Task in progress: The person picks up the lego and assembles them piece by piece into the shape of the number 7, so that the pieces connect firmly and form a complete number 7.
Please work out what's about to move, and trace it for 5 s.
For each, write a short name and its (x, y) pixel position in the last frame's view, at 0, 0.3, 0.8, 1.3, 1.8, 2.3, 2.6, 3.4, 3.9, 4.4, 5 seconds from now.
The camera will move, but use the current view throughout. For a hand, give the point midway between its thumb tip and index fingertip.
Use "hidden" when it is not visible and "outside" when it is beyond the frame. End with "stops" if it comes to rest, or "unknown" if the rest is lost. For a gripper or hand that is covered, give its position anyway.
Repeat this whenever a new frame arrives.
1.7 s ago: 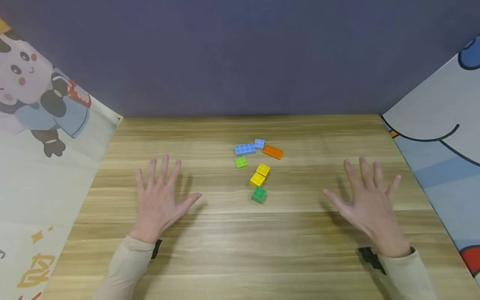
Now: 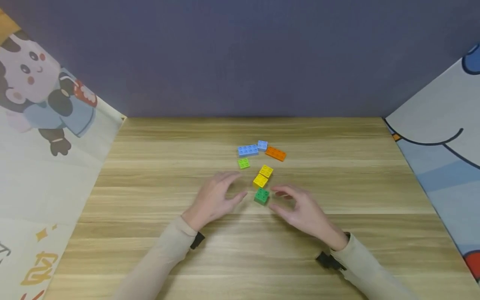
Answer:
dark green square brick: (262, 197) (262, 197) (262, 197) (263, 198) (263, 198) (267, 196) (269, 195) (273, 189) (274, 186) (272, 184) (270, 182)
left hand: (246, 184) (252, 185) (260, 183) (262, 187) (260, 184) (259, 185) (259, 186) stops
right hand: (273, 200) (269, 198) (266, 200) (266, 200) (266, 200) (270, 199) (274, 197) (278, 191) (278, 188) (276, 186) (275, 183)

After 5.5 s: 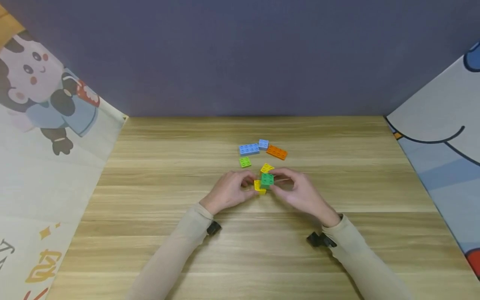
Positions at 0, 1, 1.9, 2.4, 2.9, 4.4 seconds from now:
right hand: (272, 182) (263, 183) (264, 184) (264, 183) (264, 183) (272, 171)

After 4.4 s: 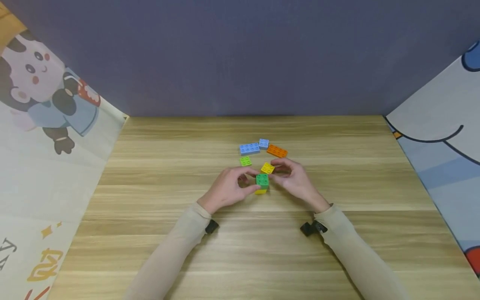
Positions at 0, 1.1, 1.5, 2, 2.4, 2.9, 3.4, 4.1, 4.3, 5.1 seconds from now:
right hand: (273, 170) (273, 171) (273, 170) (273, 169) (274, 169) (276, 167) (277, 166) (280, 163) (280, 163) (278, 167)

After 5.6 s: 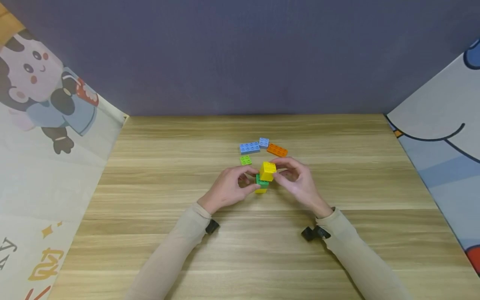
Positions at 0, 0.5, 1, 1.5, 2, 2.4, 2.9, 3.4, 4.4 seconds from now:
left hand: (262, 182) (261, 182) (261, 182) (261, 183) (261, 182) (261, 183) (261, 183) (261, 183) (258, 172)
right hand: (275, 170) (273, 172) (270, 173) (267, 174) stops

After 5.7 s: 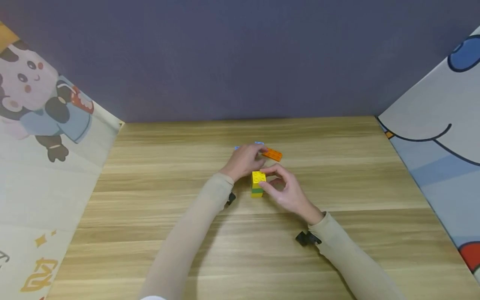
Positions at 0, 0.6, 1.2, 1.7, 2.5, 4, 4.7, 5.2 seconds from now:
orange rectangular lego plate: (272, 154) (272, 154) (272, 155) (271, 157) (268, 164) (248, 162) (244, 166) (245, 167)
left hand: (269, 156) (271, 155) (270, 155) (270, 155) (268, 164) (244, 165) (240, 171) (241, 172)

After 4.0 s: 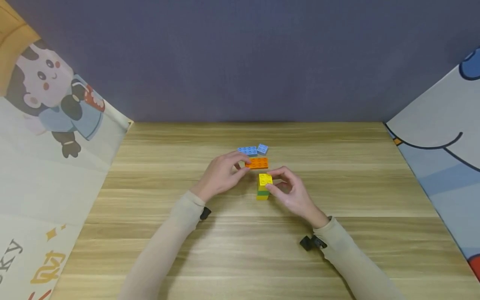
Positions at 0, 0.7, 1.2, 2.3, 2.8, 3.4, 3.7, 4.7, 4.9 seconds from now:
orange rectangular lego plate: (257, 163) (254, 168) (255, 169) (261, 176) (262, 177) (261, 178) (262, 178) (260, 186) (261, 186)
left hand: (252, 166) (248, 172) (248, 174) (256, 180) (257, 181) (255, 183) (254, 183) (256, 191) (257, 190)

